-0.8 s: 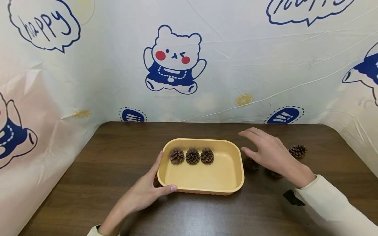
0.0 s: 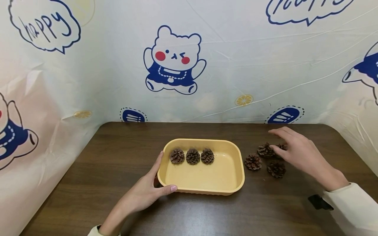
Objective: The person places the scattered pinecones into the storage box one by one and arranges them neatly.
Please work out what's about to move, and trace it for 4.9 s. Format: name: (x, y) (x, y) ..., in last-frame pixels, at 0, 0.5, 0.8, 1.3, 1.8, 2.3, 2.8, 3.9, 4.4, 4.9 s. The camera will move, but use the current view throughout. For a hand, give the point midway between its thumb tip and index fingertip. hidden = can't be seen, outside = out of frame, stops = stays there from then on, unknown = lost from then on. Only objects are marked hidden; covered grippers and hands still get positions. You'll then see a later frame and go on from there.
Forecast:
brown pinecone: (299, 151) (299, 151) (299, 151) (299, 151) (299, 151) (298, 150) (298, 151) (293, 140) (283, 138) (274, 138)
right hand: (266, 139) (280, 141) (285, 142) (290, 143) (294, 146) (294, 147) (295, 148) (286, 138) (276, 137) (267, 137)

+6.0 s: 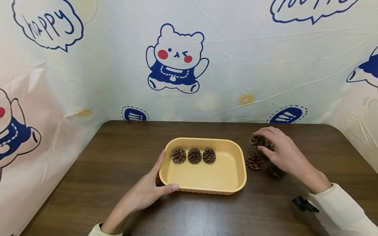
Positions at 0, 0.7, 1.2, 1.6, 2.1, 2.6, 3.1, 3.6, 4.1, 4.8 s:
brown pinecone: (258, 141) (247, 144) (239, 148) (233, 152) (228, 154) (225, 155) stops
right hand: (251, 141) (241, 144) (233, 148) (228, 151) (222, 153) (219, 155) (218, 155) (217, 155) (218, 155) (220, 153)

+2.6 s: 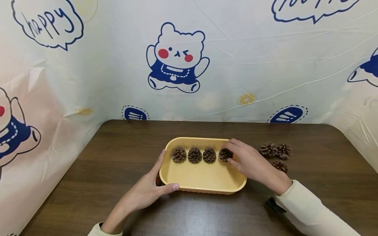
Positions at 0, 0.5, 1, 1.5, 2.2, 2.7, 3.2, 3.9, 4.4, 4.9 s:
right hand: (219, 155) (218, 155) (218, 155) (219, 155) (221, 153) (225, 153) (232, 151) (250, 154) stops

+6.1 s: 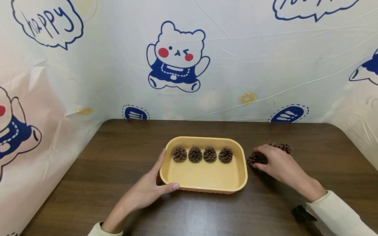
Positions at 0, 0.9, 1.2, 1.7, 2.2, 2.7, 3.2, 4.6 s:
brown pinecone: (256, 160) (256, 159) (256, 157) (256, 150) (248, 144) (232, 144) (219, 154) (188, 166)
right hand: (248, 158) (248, 157) (247, 155) (248, 149) (240, 143) (226, 144) (211, 152) (181, 164)

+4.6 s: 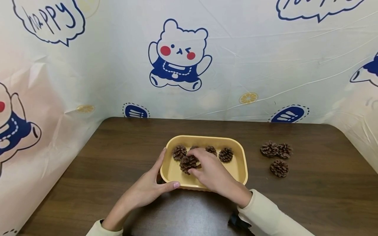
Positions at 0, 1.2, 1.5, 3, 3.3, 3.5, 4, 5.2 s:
brown pinecone: (189, 165) (181, 168) (181, 169) (179, 169) (177, 169) stops
right hand: (182, 163) (173, 167) (172, 167) (174, 166) (172, 166) (171, 165) (170, 164) (189, 162)

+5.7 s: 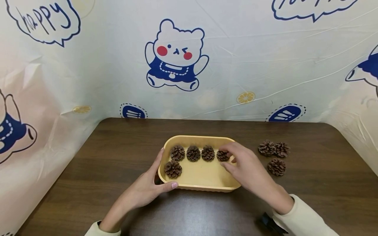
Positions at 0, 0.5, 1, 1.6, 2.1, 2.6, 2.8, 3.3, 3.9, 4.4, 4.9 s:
brown pinecone: (276, 167) (276, 167) (276, 167) (276, 167) (276, 166) (277, 165) (276, 165) (275, 164) (267, 158) (256, 157) (232, 158)
right hand: (214, 157) (241, 157) (259, 158) (269, 161) (272, 162) (271, 164) (271, 164) (269, 162) (259, 159) (247, 158) (225, 159)

